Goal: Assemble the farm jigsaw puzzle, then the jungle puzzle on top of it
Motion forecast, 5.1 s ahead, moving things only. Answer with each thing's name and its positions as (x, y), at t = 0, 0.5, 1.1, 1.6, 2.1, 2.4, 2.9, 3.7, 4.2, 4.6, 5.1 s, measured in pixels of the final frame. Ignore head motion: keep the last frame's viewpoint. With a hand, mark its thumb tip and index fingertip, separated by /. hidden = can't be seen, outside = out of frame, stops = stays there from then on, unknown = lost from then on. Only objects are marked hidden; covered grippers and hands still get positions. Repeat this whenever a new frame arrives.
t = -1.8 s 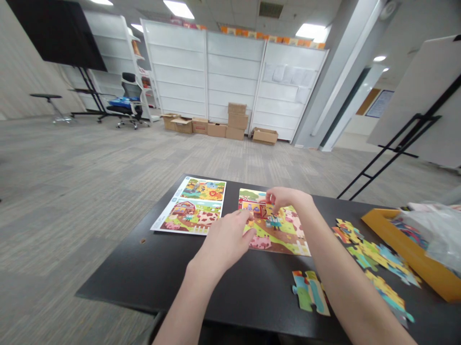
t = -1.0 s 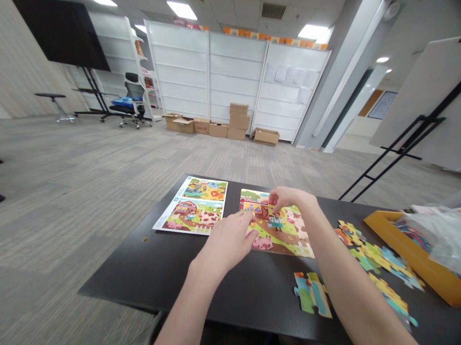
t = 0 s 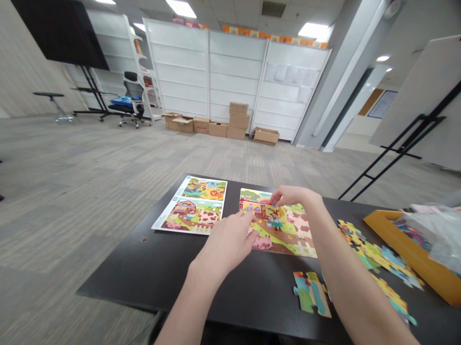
orange-yellow jigsaw section: hidden hidden hidden hidden hidden hidden (222, 243) (222, 243) (222, 243) (222, 243) (225, 252)
left hand: (255, 229)/(255, 224) (255, 230)/(255, 225) (255, 230)/(254, 225) (253, 229)/(255, 223) (257, 231)/(257, 227) (261, 233)/(259, 231) (262, 237)/(261, 235) (252, 233)/(253, 229) (249, 232)/(249, 227) (216, 222)/(217, 219) (225, 257)/(222, 236)
right hand: (280, 207)/(271, 206) (279, 220)/(275, 206) (278, 222)/(278, 209) (272, 207)/(275, 204) (276, 208)/(274, 202) (278, 206)/(275, 200) (276, 207)/(274, 202) (278, 211)/(278, 206) (274, 212)/(269, 204) (272, 198)/(270, 192) (298, 219)/(298, 215)

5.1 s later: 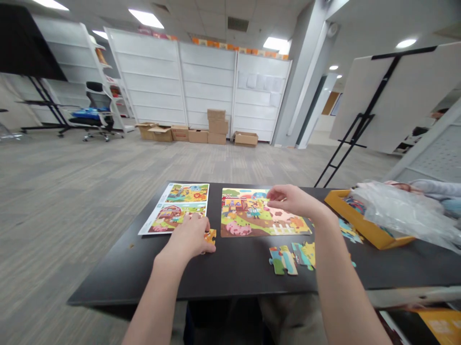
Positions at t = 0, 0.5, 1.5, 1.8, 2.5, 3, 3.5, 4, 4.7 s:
orange-yellow jigsaw section: (208, 239) (212, 236) (240, 216) (240, 217) (249, 225) (252, 225) (247, 223) (239, 212) (238, 215)
left hand: (211, 247)/(207, 231) (209, 247)/(212, 233) (234, 221)/(234, 211) (233, 219)/(232, 208) (248, 237)/(246, 223) (250, 239)/(249, 230) (240, 232)/(240, 223) (234, 219)/(235, 210) (238, 221)/(238, 212)
right hand: (267, 204)/(267, 201) (278, 214)/(279, 218) (268, 217)/(265, 209) (265, 218)/(264, 211) (256, 227)/(256, 222) (260, 227)/(261, 218) (263, 224)/(263, 220) (263, 225)/(263, 221) (278, 221)/(277, 218)

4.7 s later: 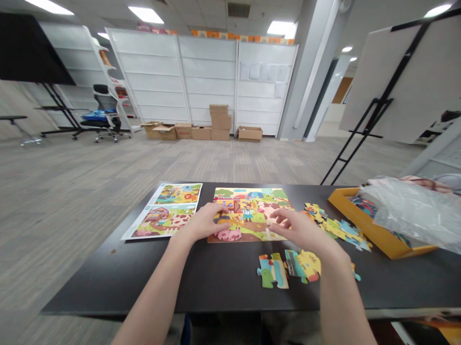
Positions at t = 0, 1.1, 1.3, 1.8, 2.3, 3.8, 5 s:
green and blue river jigsaw section: (273, 272) (269, 266) (265, 264) (259, 261) (229, 262) (223, 271) (223, 271)
yellow, blue and grey jigsaw section: (336, 258) (336, 258) (336, 258) (336, 258) (336, 258) hidden (332, 236)
grey and teal jigsaw piece: (350, 274) (350, 274) (350, 274) (350, 274) (350, 274) hidden (342, 250)
orange patterned jigsaw piece: hidden hidden hidden (349, 243) (343, 220) (296, 226) (294, 226)
left hand: (227, 225)/(229, 215) (269, 277)/(275, 260) (264, 273)/(270, 261) (257, 269)/(266, 258) (224, 269)/(236, 254) (236, 236)/(239, 214) (217, 230)/(217, 207)
right hand: (270, 227)/(270, 222) (341, 263)/(341, 250) (347, 273)/(343, 255) (348, 266)/(346, 251) (340, 222)/(344, 220) (298, 229)/(301, 225) (335, 239)/(338, 236)

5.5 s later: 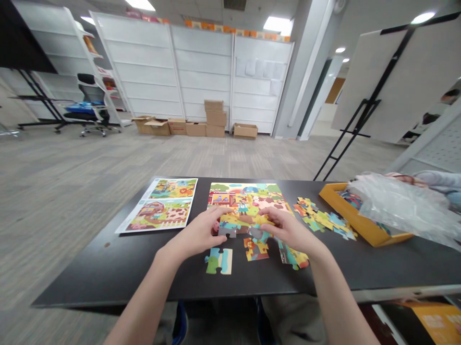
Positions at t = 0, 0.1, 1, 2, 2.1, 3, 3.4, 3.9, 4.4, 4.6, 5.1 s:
yellow, blue and grey jigsaw section: (230, 224) (226, 222) (215, 226) (214, 227) (214, 227) (213, 225) (214, 225) (216, 225) (217, 224) (217, 225) (212, 227)
left hand: (223, 236)/(232, 211) (220, 235)/(227, 211) (211, 236)/(214, 216) (217, 238)/(218, 221) (218, 238)/(218, 220) (220, 240)/(216, 219) (221, 239)/(216, 219) (226, 236)/(216, 220) (221, 233)/(216, 217) (222, 233)/(216, 218) (210, 215)/(211, 208)
right hand: (261, 225)/(258, 219) (260, 220)/(257, 211) (257, 219)/(255, 212) (258, 218)/(257, 215) (258, 219)/(257, 215) (262, 215)/(260, 211) stops

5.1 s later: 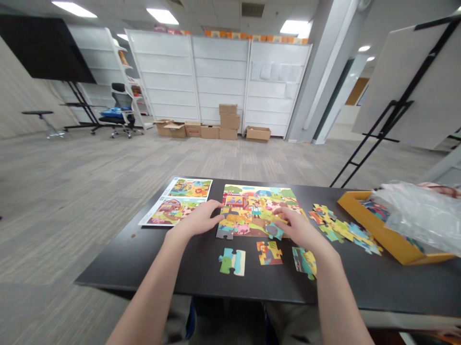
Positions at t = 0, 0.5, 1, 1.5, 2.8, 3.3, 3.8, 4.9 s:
orange-yellow jigsaw section: (240, 218) (240, 218) (238, 215) (234, 208) (238, 200) stops
yellow, blue and grey jigsaw section: (226, 227) (226, 227) (227, 227) (227, 222) (231, 217) stops
left hand: (224, 215)/(225, 208) (231, 225)/(226, 206) (231, 224)/(225, 206) (230, 217)/(224, 199) (232, 208)/(227, 193) (232, 205)/(228, 195) (233, 203)/(230, 192) (239, 202)/(234, 196)
right hand: (276, 221)/(274, 217) (276, 220)/(274, 216) (266, 217)/(265, 214) (245, 224)/(244, 215) (246, 227)/(242, 221) (245, 229)/(242, 221) (245, 231)/(244, 226) (244, 231)/(243, 226)

